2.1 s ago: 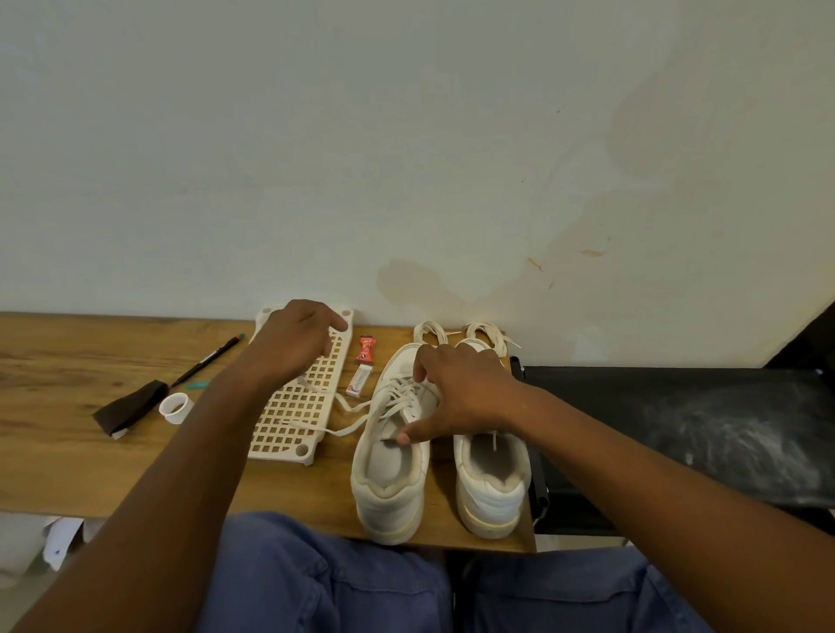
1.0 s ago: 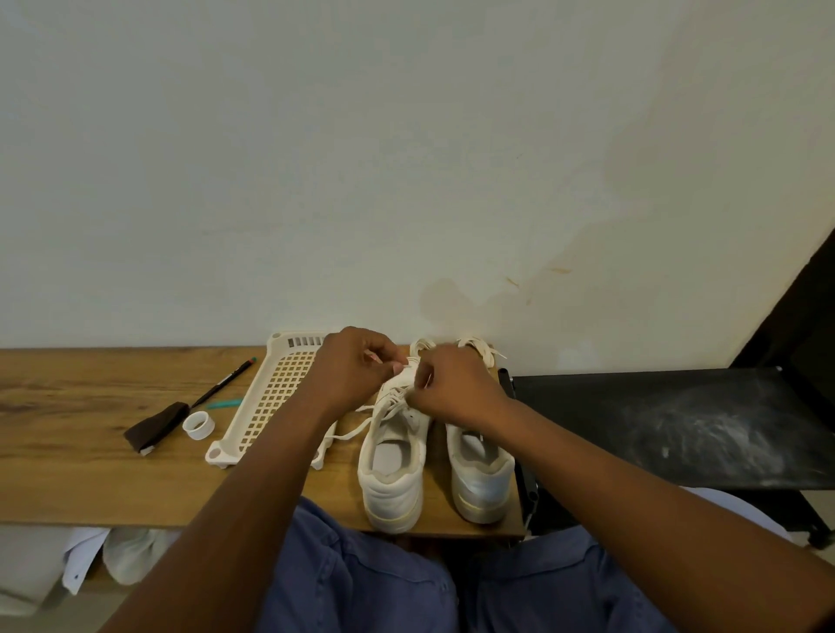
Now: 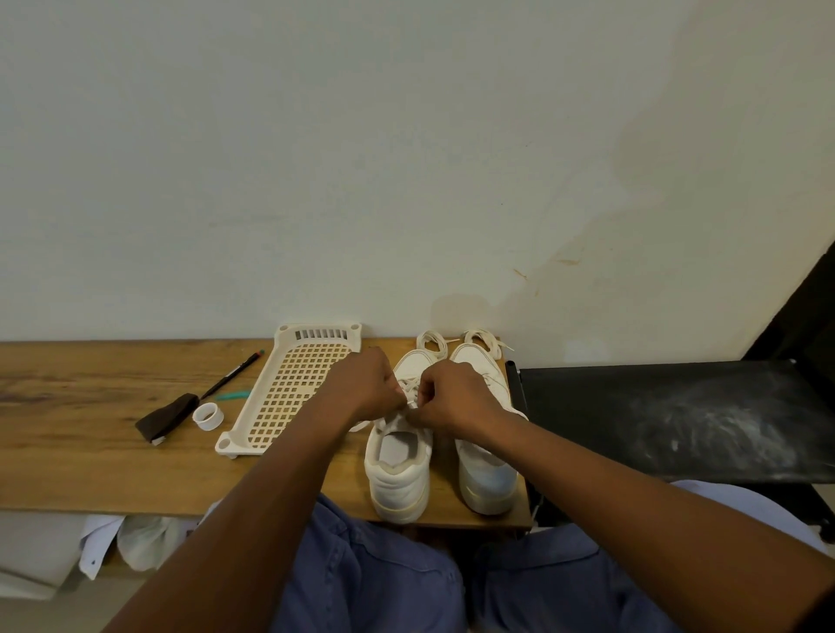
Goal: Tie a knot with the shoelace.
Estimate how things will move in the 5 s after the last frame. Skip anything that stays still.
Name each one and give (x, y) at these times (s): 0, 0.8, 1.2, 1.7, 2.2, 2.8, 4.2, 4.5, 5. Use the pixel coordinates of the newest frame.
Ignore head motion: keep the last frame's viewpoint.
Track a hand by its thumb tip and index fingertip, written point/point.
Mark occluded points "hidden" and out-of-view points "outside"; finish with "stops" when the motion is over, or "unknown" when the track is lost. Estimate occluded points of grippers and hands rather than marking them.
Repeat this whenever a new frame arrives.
white threaded shoelace: (407, 403) (418, 396) (407, 398) (422, 397) (411, 393) (406, 393) (407, 382) (403, 387) (410, 369)
left hand: (397, 398)/(386, 399) (404, 401)/(399, 404) (420, 427)/(422, 383) (419, 434)/(426, 383) (399, 435)/(423, 382) (389, 418)/(382, 398) (406, 369)/(412, 366) (406, 328)/(421, 326) (411, 357)/(415, 350)
right hand: (407, 413)/(423, 410) (426, 400)/(424, 405) (417, 399)/(429, 404) (431, 361)/(437, 358) (459, 370)/(476, 373) (407, 400)/(429, 390) (416, 375)/(405, 362) (400, 377)/(388, 375) (416, 348)/(423, 340)

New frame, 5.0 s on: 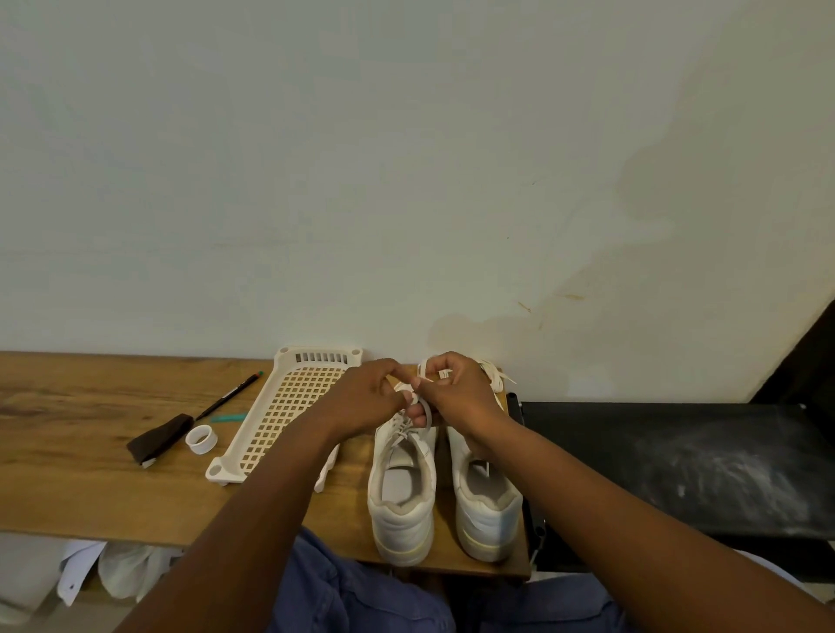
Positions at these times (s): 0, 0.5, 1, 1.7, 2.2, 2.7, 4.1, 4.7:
white threaded shoelace: (410, 402) (403, 415) (404, 410) (400, 407) (404, 431) (405, 434) (402, 415) (403, 416)
left hand: (411, 390)/(415, 383) (400, 401)/(402, 405) (391, 398)/(393, 403) (382, 402)/(388, 404) (350, 443)/(347, 434) (381, 442)/(389, 437) (394, 415)/(399, 399) (397, 420)/(399, 396)
right hand: (416, 381)/(423, 372) (407, 413)/(402, 403) (413, 419)/(396, 400) (418, 366)/(413, 379) (480, 418)/(484, 403) (418, 437)/(428, 433) (410, 410)/(407, 403) (404, 413)/(411, 396)

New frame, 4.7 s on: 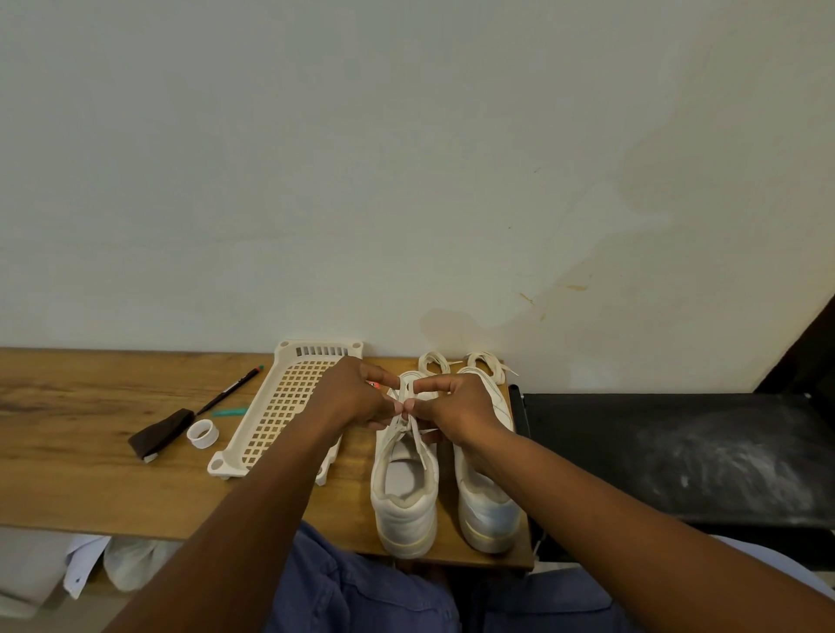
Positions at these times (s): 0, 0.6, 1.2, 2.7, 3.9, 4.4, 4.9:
left hand: (398, 413)/(400, 389) (405, 417)/(405, 366) (388, 400)/(391, 395) (393, 395)/(375, 409) (372, 419)/(373, 426) (395, 407)/(379, 423) (393, 409)/(379, 427)
right hand: (406, 405)/(412, 389) (405, 409)/(409, 409) (406, 407)/(405, 396) (406, 416)/(414, 413) (395, 424)/(393, 419) (407, 436)/(407, 409) (420, 426)/(418, 427)

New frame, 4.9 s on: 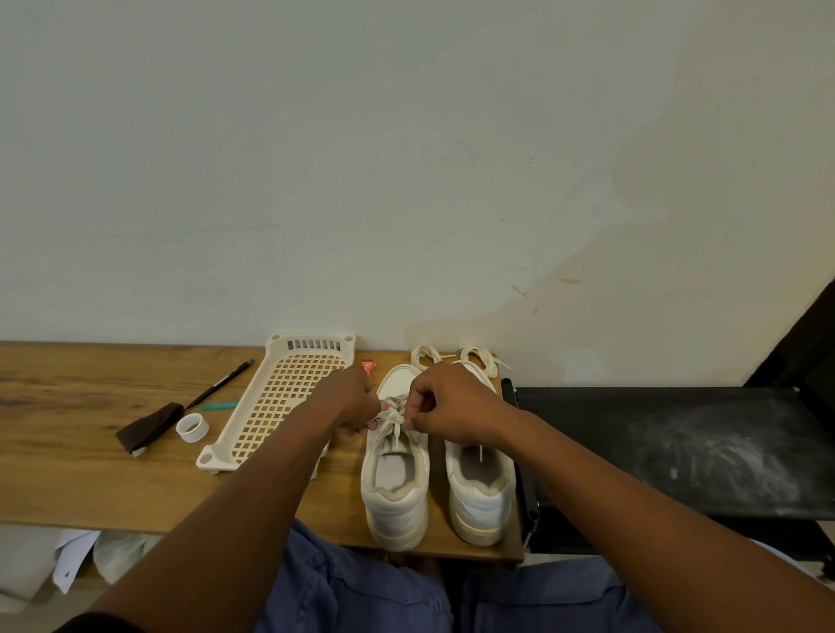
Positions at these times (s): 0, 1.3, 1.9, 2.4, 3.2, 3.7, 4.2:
white threaded shoelace: (393, 416) (412, 437) stops
white threaded shoelace: (480, 452) (480, 452) (502, 420) (502, 416) (490, 414) stops
left hand: (385, 402)/(371, 420) (446, 378)/(449, 382) (454, 408)/(478, 406) (477, 409)/(478, 400) stops
right hand: (411, 419)/(409, 420) (504, 406)/(503, 405) (497, 438)/(508, 430) (504, 428)/(503, 428) (480, 437)/(495, 418) (477, 430)/(482, 406) (498, 440)/(504, 439)

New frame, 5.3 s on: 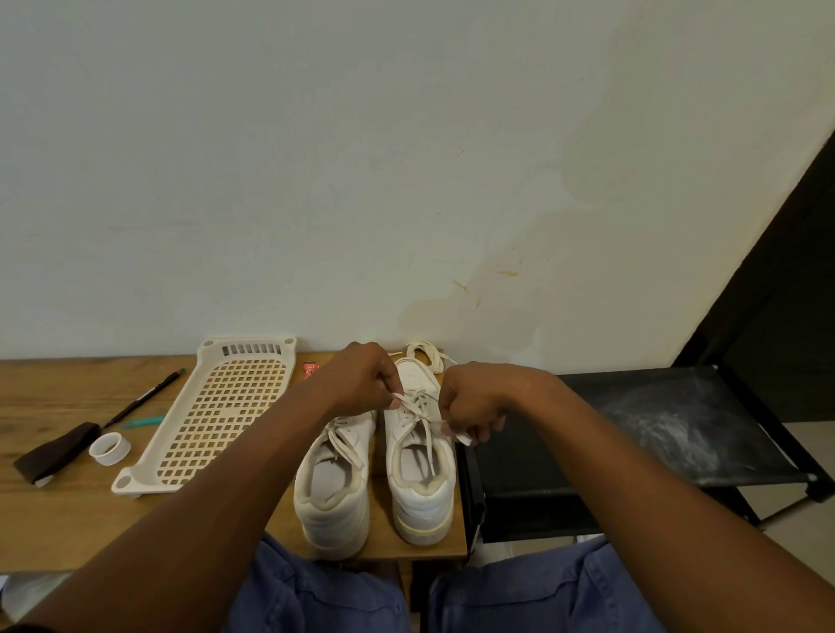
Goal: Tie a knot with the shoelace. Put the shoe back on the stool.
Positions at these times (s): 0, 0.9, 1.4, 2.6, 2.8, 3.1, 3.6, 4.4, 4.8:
white sneaker: (334, 476) (334, 476) (335, 453) (515, 313) (596, 331) (628, 376) (610, 410) (597, 412) (597, 412)
white sneaker: (420, 453) (420, 453) (416, 443) (601, 314) (666, 337) (687, 385) (667, 419) stops
white threaded shoelace: (421, 412) (420, 417) (668, 397) stops
left hand: (397, 404)/(402, 395) (385, 391)/(391, 369) (368, 506)/(332, 482) (594, 400)/(571, 379) (669, 398)/(648, 380) (689, 429)/(671, 405) (663, 468)/(647, 432) (483, 400)/(485, 392) (396, 430)/(392, 398)
right hand: (450, 424)/(456, 430) (424, 420)/(450, 425) (403, 516)/(414, 483) (624, 412)/(609, 360) (693, 424)/(675, 384) (713, 452)/(697, 423) (701, 494)/(679, 458) (502, 382)/(503, 369) (415, 371)/(420, 350)

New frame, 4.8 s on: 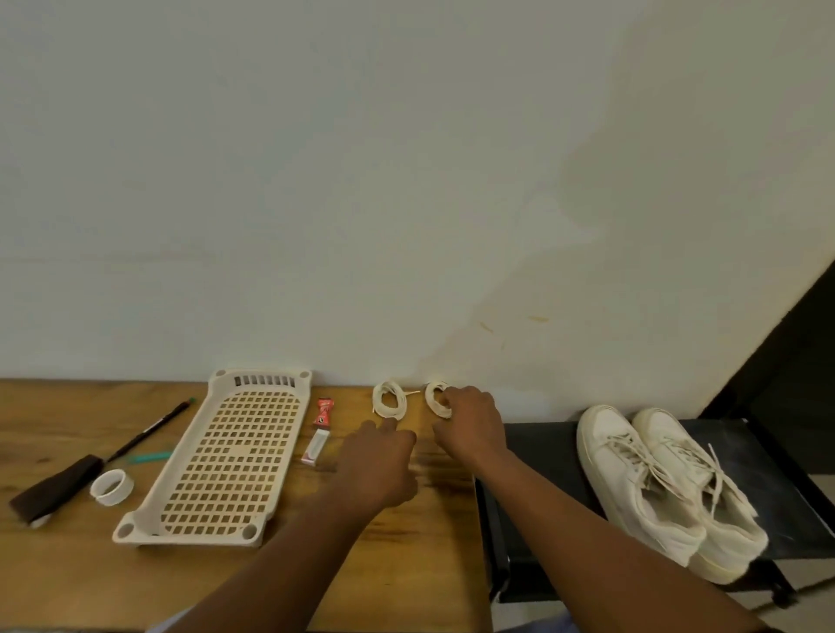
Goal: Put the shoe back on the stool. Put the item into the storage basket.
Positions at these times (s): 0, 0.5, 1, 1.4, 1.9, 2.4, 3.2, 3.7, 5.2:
coiled white shoelace: (438, 399) (441, 398) (443, 396) (382, 364) (349, 366) (245, 379) (236, 397) hidden (221, 406)
coiled white shoelace: (389, 399) (389, 399) (389, 399) (389, 399) (389, 399) (389, 399) (389, 399) (385, 399) (352, 378)
left hand: (417, 484)/(412, 447) (413, 491)/(399, 457) (411, 426)/(404, 433) (388, 354)/(379, 361) (362, 363)/(365, 367) (248, 381)/(242, 395) (246, 417)/(225, 407) (280, 386)/(271, 370) (371, 386)/(376, 388)
right hand: (436, 417)/(441, 394) (445, 407)/(445, 403) (445, 402)/(444, 406) (384, 370)/(380, 376) (356, 375)/(354, 371) (375, 436)/(371, 435) (387, 459)/(382, 451) (389, 409)/(395, 409) (360, 401)/(357, 402)

